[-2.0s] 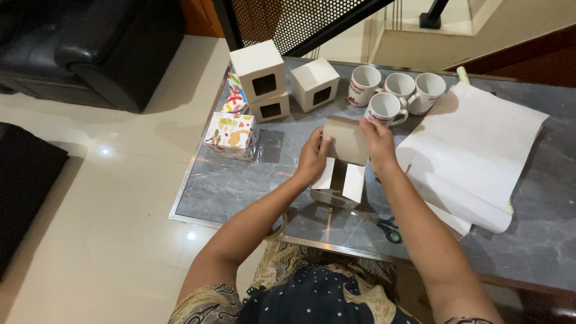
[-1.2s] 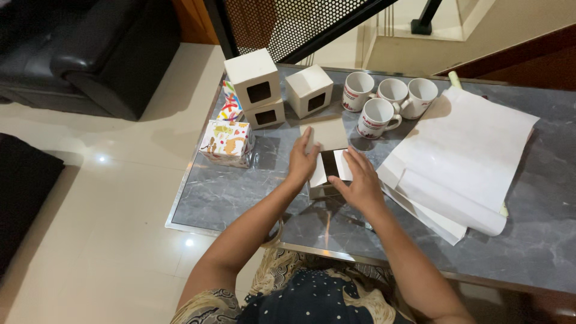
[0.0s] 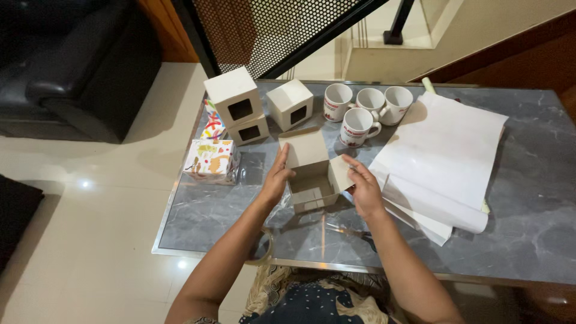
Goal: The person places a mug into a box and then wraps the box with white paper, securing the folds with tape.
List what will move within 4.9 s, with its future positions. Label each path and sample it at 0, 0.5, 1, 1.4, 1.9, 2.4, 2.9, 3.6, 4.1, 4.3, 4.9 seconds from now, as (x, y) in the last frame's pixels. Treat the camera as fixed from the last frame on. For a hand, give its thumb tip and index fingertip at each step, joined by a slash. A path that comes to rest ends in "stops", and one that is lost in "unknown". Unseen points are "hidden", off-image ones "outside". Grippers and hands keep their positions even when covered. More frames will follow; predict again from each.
white cardboard window box: (313, 182) (312, 182) (313, 185) (313, 185) (313, 188) (311, 195) (313, 190) (313, 187) stops
white mug with red print: (356, 127) (356, 127) (354, 130) (358, 142) (361, 153) (320, 173) (322, 170) (311, 180) stops
left hand: (290, 175)/(286, 145) (298, 174)/(287, 142) (297, 177)/(286, 146) (296, 178)/(283, 149) (298, 179)/(284, 149) (302, 178)/(284, 150) (294, 178)/(288, 148) (290, 179)/(300, 165) (296, 173)/(293, 167) (297, 174)/(294, 158) (292, 173)/(297, 163)
right hand: (349, 171)/(343, 158) (380, 131)/(388, 118) (365, 141)/(365, 143) (369, 163)/(373, 159) (374, 178)/(370, 179) (336, 197)/(335, 192) (340, 186)/(344, 181) (336, 182)/(336, 172) (331, 180)/(332, 173) stops

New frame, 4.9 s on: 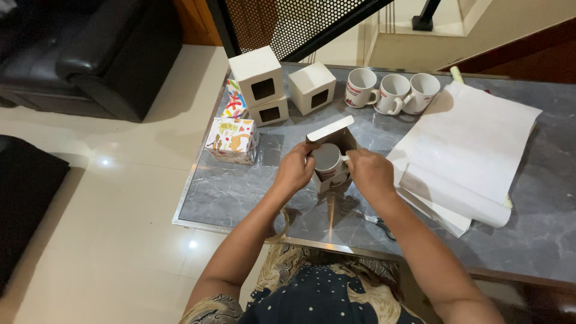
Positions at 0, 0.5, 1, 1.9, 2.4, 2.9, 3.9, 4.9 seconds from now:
left hand: (310, 156)/(316, 145) (311, 156)/(315, 143) (308, 155)/(315, 143) (312, 182)/(318, 160) (315, 183)/(321, 167) (318, 182)/(322, 166) (316, 180)/(319, 168) (314, 181)/(316, 174)
right hand: (347, 163)/(350, 157) (345, 161)/(338, 157) (348, 167)/(347, 170) (354, 168)/(352, 155) (352, 181)/(351, 167) (371, 158)/(372, 143) (357, 177)/(359, 169) (357, 180)/(357, 174)

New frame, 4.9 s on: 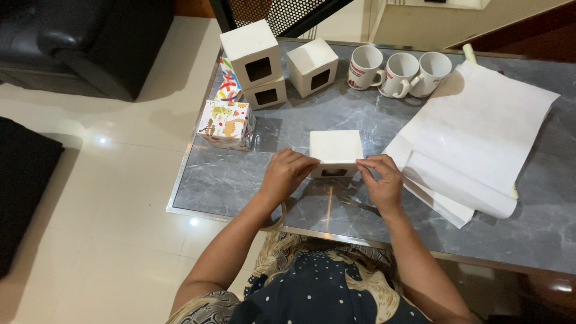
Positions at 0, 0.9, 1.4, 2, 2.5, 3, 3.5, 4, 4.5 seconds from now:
white cardboard window box: (336, 154) (334, 152) (335, 152) (334, 143) (327, 141) stops
roll of clear tape: (273, 216) (273, 216) (273, 216) (273, 216) (257, 211) (259, 213) (269, 220) (313, 260) (319, 279)
left hand: (314, 168)/(315, 161) (312, 170)/(312, 166) (317, 169)/(319, 150) (263, 186)/(260, 167) (279, 240)/(269, 220) (280, 233)/(273, 211) (285, 237)/(275, 232) (326, 268)/(300, 221) (331, 264)/(311, 230)
right hand: (359, 167)/(359, 160) (359, 168)/(356, 162) (350, 171)/(356, 146) (339, 160)/(338, 142) (315, 182)/(311, 178) (290, 202)/(287, 184) (294, 194)/(297, 178) (326, 225)/(316, 209) (334, 236)/(321, 221)

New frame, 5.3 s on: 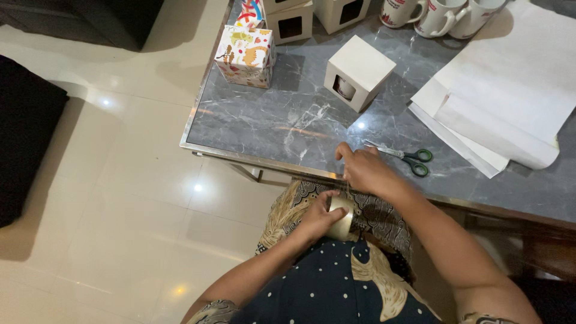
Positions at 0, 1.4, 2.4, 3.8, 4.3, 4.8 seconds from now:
right hand: (347, 172)/(341, 157) (349, 191)/(349, 168) (345, 195)/(341, 165) (347, 180)/(347, 165) stops

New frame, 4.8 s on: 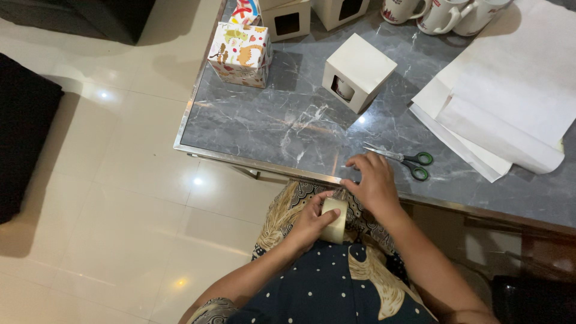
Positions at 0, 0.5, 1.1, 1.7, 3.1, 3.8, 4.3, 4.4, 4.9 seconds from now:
roll of clear tape: (333, 221) (332, 218) (328, 219) (326, 218) (326, 219) (325, 219) (326, 220) (328, 223) (276, 166)
green-handled scissors: (404, 159) (403, 156) (400, 169) (381, 195) (368, 193) (367, 193) (365, 190) (366, 190) (399, 169)
left hand: (337, 211)/(334, 194) (337, 210)/(333, 192) (332, 210)/(328, 194) (329, 205)/(329, 191) (329, 208)/(328, 193) (329, 208)/(328, 192) (329, 209)/(328, 194) (332, 211)/(332, 196) (292, 177)/(286, 137)
right hand: (343, 183)/(350, 165) (419, 166)/(420, 156) (414, 181)/(416, 167) (399, 205)/(408, 198) (381, 202)/(387, 197) (381, 197)/(388, 198) (376, 191)/(384, 194) (375, 189)/(381, 194) (404, 185)/(415, 173)

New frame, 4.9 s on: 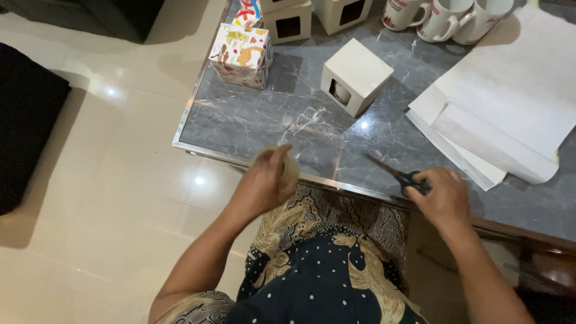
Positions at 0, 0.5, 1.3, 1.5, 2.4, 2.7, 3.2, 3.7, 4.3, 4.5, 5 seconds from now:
roll of clear tape: (276, 168) (273, 139) (276, 143) stops
green-handled scissors: (400, 176) (403, 165) (414, 166) (414, 166) (414, 166) (414, 166) (414, 166) (414, 166) (414, 166) (414, 166) hidden
white wrapping paper sheet: (508, 95) (508, 95) (508, 95) (508, 95) (552, 90) (534, 89) (446, 118) (443, 135) (462, 134) (467, 116) (455, 131)
left hand: (292, 180)/(287, 140) (288, 153)/(286, 116) (327, 139)/(332, 117) (330, 146)/(329, 120) (452, 121)/(440, 115) (460, 128)/(449, 105) (366, 144)/(383, 134) (349, 143)/(361, 135) (377, 104)/(388, 99) (381, 81)/(391, 95) (364, 80)/(365, 102)
right hand: (405, 192)/(417, 181) (411, 179)/(408, 173) (357, 186)/(359, 180) (358, 202)/(361, 190) (468, 149)/(496, 120) (472, 154)/(490, 127) (484, 156)/(567, 155) (468, 158)/(482, 137) (460, 172)/(491, 145) (482, 167)/(508, 147) (403, 163)/(401, 158)

